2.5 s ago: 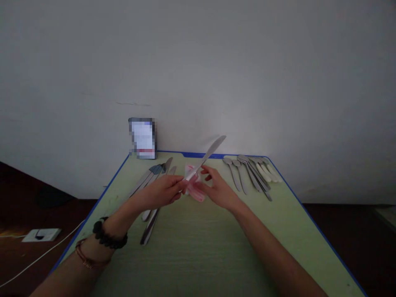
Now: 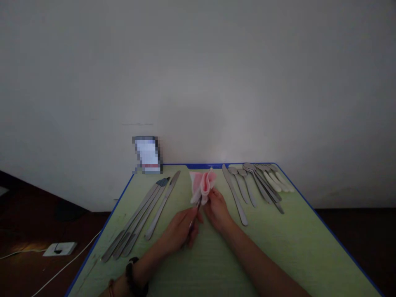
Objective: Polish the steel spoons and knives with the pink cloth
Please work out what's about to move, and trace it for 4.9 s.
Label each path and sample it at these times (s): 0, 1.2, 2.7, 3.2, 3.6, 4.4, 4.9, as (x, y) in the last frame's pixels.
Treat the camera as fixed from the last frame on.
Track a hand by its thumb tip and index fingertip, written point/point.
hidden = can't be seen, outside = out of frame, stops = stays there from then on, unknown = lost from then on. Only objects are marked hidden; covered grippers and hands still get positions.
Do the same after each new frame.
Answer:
pink and white cloth: (202, 186) (220, 174) (196, 195) (212, 177) (213, 183) (189, 192) (189, 192)
steel table knife: (197, 206) (212, 201) (204, 188) (207, 201) (197, 192) (224, 198) (231, 198)
steel table knife: (163, 205) (163, 205) (163, 205) (163, 205) (163, 205) (163, 205) (165, 196)
left hand: (197, 208)/(202, 223) (203, 223)/(199, 236) (198, 214)/(195, 234) (204, 222)/(201, 234) (195, 209)/(192, 228) (187, 200)/(185, 206) (163, 200)/(162, 202)
right hand: (206, 186)/(203, 185) (223, 173)/(220, 185) (199, 190)/(197, 193) (219, 172)/(214, 176) (213, 180)/(212, 180) (218, 183)/(224, 191) (227, 185)/(227, 183)

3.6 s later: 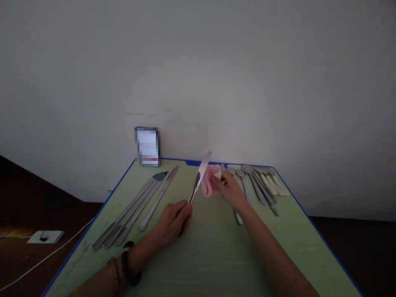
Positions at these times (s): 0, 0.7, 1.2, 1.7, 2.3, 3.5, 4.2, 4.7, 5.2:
pink and white cloth: (211, 180) (188, 186) (188, 186) (196, 179) (196, 184) hidden (212, 175) (221, 171) (237, 166)
steel table knife: (196, 186) (222, 195) (227, 196) stops
steel table knife: (160, 198) (160, 198) (163, 188) (177, 196) (195, 206) (210, 194) (207, 191) (210, 195) (199, 184)
left hand: (192, 203)/(187, 222) (185, 195)/(181, 201) (159, 193)/(158, 195) unknown
right hand: (212, 177)/(210, 177) (217, 181)/(221, 188) (224, 183)/(224, 181) (205, 184)/(202, 178) (204, 178)/(207, 179) unknown

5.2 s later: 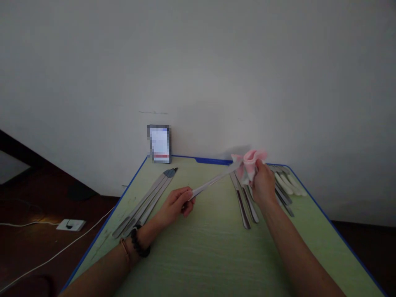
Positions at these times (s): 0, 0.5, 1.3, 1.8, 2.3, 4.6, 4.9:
pink and white cloth: (250, 164) (194, 198) (194, 198) (197, 190) (203, 182) (233, 178) (215, 183)
steel table knife: (211, 181) (218, 180) (230, 199) (238, 198) stops
steel table knife: (155, 202) (155, 202) (158, 193) (169, 191) (196, 182) (223, 196) (214, 182)
left hand: (192, 190)/(191, 203) (203, 199)/(199, 216) (158, 193)/(155, 194) (167, 202)/(165, 206) (193, 193)/(190, 197) (212, 207)/(206, 222) (207, 204)/(204, 216)
right hand: (258, 159)/(253, 165) (217, 172)/(212, 177) (224, 190)/(227, 190) (213, 188)/(211, 189) (212, 175)/(209, 177) (232, 173)/(221, 181) (209, 184)/(205, 194)

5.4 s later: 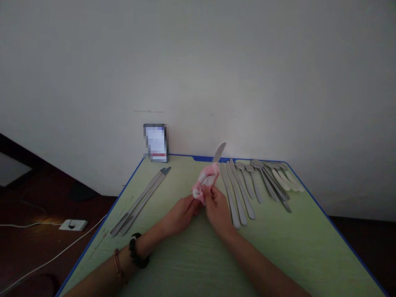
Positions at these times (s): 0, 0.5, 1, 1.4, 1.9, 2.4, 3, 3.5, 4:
pink and white cloth: (205, 181) (209, 180) (248, 160) (289, 156) (263, 151) (236, 158) (204, 180) stops
steel table knife: (208, 177) (209, 176) (230, 194) (236, 198) (236, 194) (226, 196) stops
steel table knife: (145, 200) (145, 200) (145, 200) (145, 200) (145, 200) (145, 200) (153, 189) (160, 206) (196, 183)
left hand: (201, 198)/(200, 209) (206, 206)/(199, 223) (213, 215)/(211, 229) (225, 204)/(221, 219) (238, 193)/(232, 202) (208, 195)/(204, 200) (163, 212)/(159, 193) (144, 217)/(148, 216) (190, 194)/(188, 192)
right hand: (203, 185)/(199, 194) (209, 179)/(203, 183) (246, 155)/(239, 157) (287, 151)/(275, 159) (263, 150)/(258, 161) (236, 158)/(233, 166) (215, 173)/(205, 173) (208, 179)/(204, 178) (212, 178)/(203, 176)

